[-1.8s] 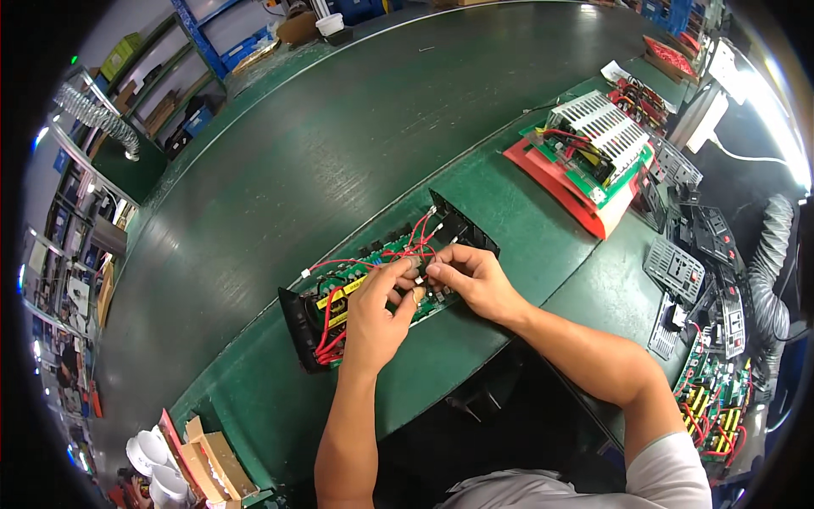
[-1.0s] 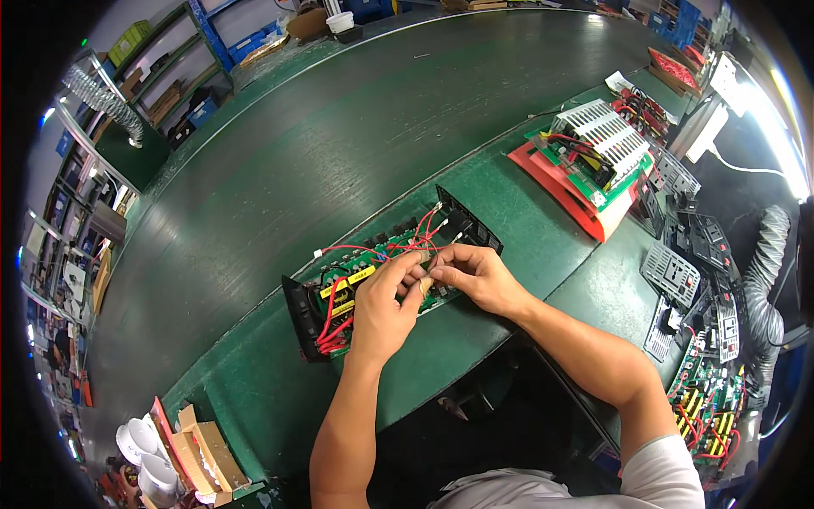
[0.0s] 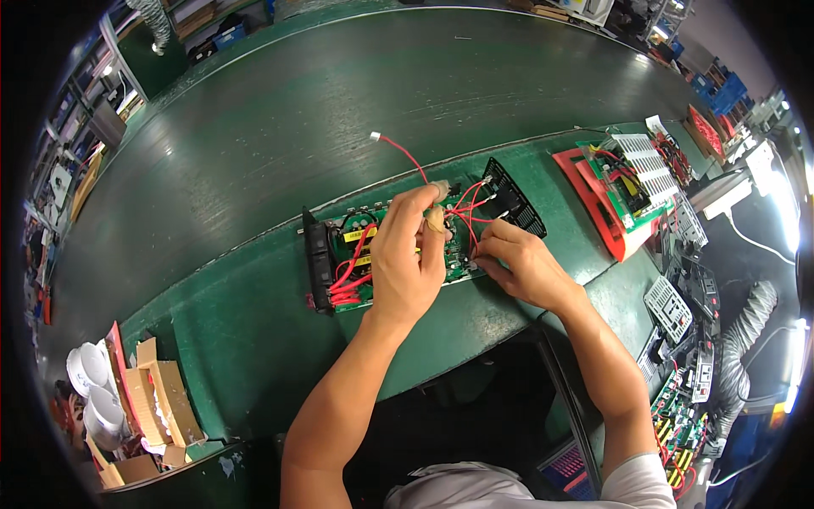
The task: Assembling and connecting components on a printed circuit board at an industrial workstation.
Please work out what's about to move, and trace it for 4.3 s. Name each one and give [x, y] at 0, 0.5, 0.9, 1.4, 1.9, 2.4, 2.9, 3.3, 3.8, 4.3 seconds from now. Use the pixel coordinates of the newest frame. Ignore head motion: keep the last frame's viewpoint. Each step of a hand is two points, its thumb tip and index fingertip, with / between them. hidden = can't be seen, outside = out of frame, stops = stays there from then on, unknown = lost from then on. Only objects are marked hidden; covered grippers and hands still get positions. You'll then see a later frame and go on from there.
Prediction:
left hand: [437, 214]/[436, 187] [447, 220]/[448, 203] [465, 248]/[474, 238] [471, 263]/[474, 235] [474, 258]/[477, 248] [467, 249]/[465, 236] [469, 251]/[468, 224] [471, 248]/[465, 217] [472, 253]/[466, 222] [470, 252]/[468, 226]
right hand: [482, 266]/[482, 258] [483, 272]/[483, 260] [504, 260]/[499, 247] [502, 219]/[496, 220] [499, 218]/[496, 217] [488, 237]/[481, 240] [490, 235]/[489, 243] [487, 243]/[488, 246] stops

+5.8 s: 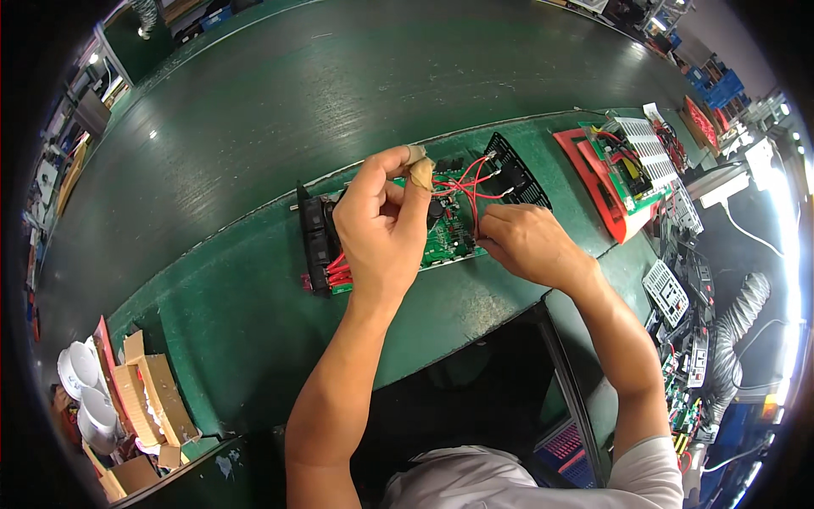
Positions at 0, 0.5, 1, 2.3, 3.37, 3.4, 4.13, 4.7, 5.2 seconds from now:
green circuit board with two black end panels: [410, 227] [410, 227] [405, 216] [245, 148] [233, 151] stops
green circuit board with yellow transformers and red wires: [674, 414] [674, 414] [674, 414] [674, 414] [674, 414] [674, 414] [674, 414] [663, 425] [693, 420]
left hand: [431, 168]/[417, 154] [424, 166]/[411, 154] [329, 245]/[318, 183] [234, 149]/[242, 138] [321, 168]/[332, 164] [319, 168]/[330, 163] [323, 165]/[332, 160] [324, 165]/[333, 162] [334, 171]/[344, 167]
right hand: [486, 246]/[491, 237] [485, 237]/[483, 233] [448, 318]/[453, 312] [434, 300]/[441, 294] [662, 428]/[675, 399] [654, 444]/[669, 413] [628, 458]/[645, 430] [644, 438]/[646, 449] [695, 426]/[691, 445]

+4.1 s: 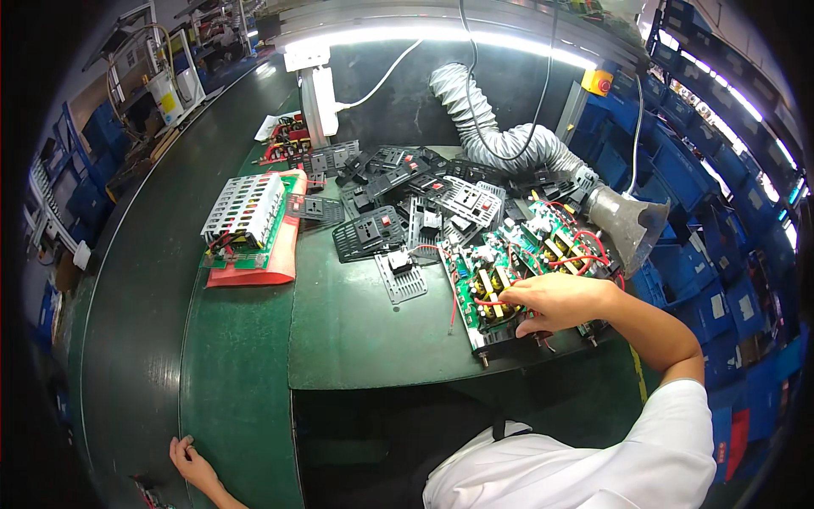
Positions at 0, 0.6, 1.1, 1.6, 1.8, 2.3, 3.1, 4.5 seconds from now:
green circuit board with yellow transformers and red wires: [493, 295] [492, 293] [506, 254] [523, 247] [504, 259] [455, 299] [453, 308] [211, 436]
green circuit board with yellow transformers and red wires: [568, 258] [568, 258] [568, 258] [568, 258] [568, 258] [568, 258] [556, 260] [550, 258]
left hand: [185, 449]/[185, 441] [186, 448]/[186, 441] [190, 446]/[189, 440] [189, 445]/[191, 440] [179, 433]/[177, 426] [454, 359]/[431, 335] [455, 345]/[438, 334] [188, 479]/[193, 466]
right hand: [520, 337]/[503, 303] [507, 310]/[528, 305] [525, 242]/[550, 251] [527, 205]/[557, 213] [504, 232]/[525, 245] [452, 311]/[472, 315] [564, 265]/[573, 259] [568, 219]/[568, 203]

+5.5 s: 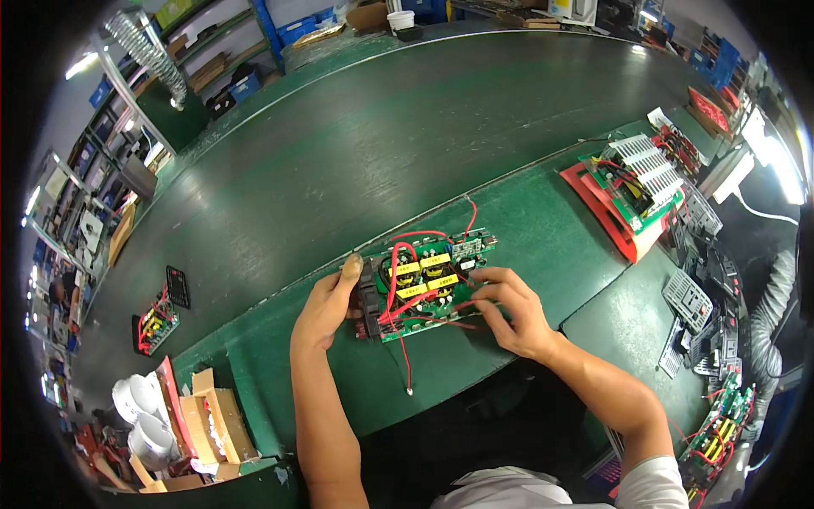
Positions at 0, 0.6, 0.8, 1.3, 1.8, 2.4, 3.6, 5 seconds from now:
black vented end panel with red switch: [687, 299] [687, 299] [687, 299] [687, 299] [687, 299] hidden [500, 235] [486, 231]
left hand: [355, 257]/[369, 282] [298, 253]/[294, 242] [391, 203]/[391, 184] [306, 201]/[310, 168] [506, 452]/[494, 404] [531, 307]/[530, 290] [516, 267]/[507, 268] [482, 232]/[489, 217]
right hand: [479, 308]/[478, 298] [523, 240]/[525, 243] [528, 240]/[531, 239] [545, 295]/[541, 275] [694, 329]/[704, 279] [694, 286]/[704, 241] [544, 232]/[516, 217] [505, 245]/[504, 211]

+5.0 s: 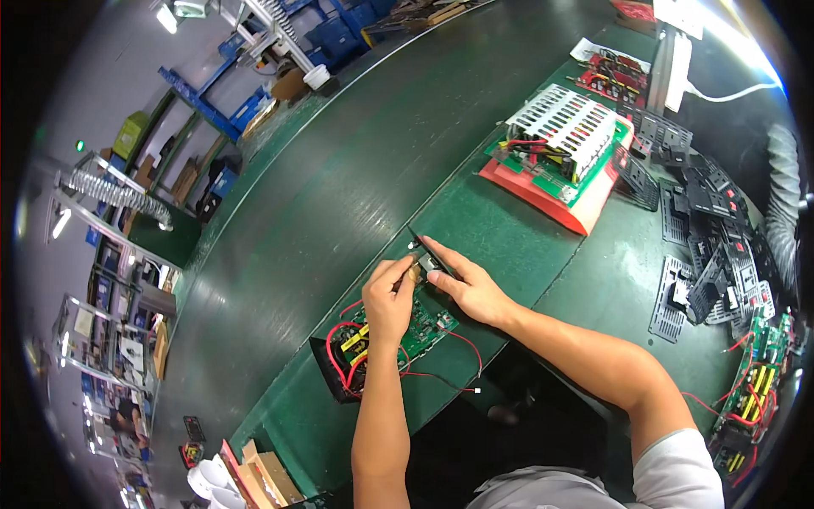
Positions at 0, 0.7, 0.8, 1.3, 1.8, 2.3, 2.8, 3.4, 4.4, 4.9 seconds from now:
black vented end panel with red switch: [432, 258] [446, 257] [463, 246] [448, 254] [445, 263] [432, 259] [437, 259] [430, 262] [429, 269] [451, 260]
left hand: [409, 271]/[410, 256] [421, 274]/[419, 262] [432, 269]/[431, 257] [422, 272]/[420, 265] [424, 276]/[419, 263] [361, 312]/[357, 302] [364, 283]/[363, 274] [416, 287]/[413, 275] [419, 291]/[416, 277] [283, 319]/[294, 316]
right hand: [430, 276]/[425, 241] [444, 277]/[434, 236] [454, 272]/[446, 231] [444, 278]/[440, 236] [442, 284]/[442, 242] [439, 278]/[438, 241] [443, 269]/[441, 240] [439, 276]/[434, 245] [440, 289]/[432, 249] [439, 288]/[451, 239]

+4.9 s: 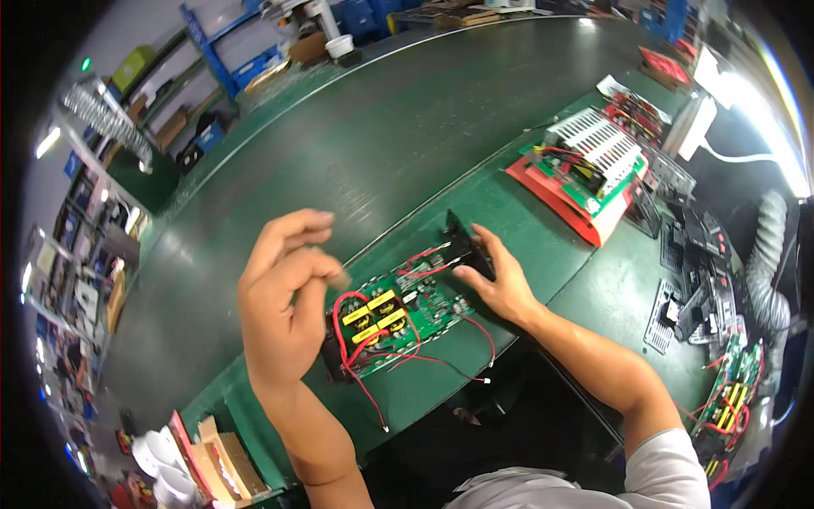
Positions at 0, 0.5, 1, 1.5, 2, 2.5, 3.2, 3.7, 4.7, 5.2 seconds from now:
left hand: [308, 269]/[326, 266] [341, 278]/[363, 264] [373, 275]/[382, 259] [345, 274]/[360, 275] [351, 272]/[364, 258] [364, 277]/[369, 260] [386, 284]/[388, 263] [370, 285]/[374, 261] [368, 284]/[374, 256] [365, 279]/[370, 255]
right hand: [457, 272]/[475, 226] [470, 265]/[485, 224] [469, 268]/[484, 226] [442, 332]/[421, 307] [431, 350]/[425, 337] [432, 345]/[431, 338] [488, 291]/[504, 277] [486, 279]/[482, 232] [473, 465]/[444, 435] [450, 444]/[428, 425]

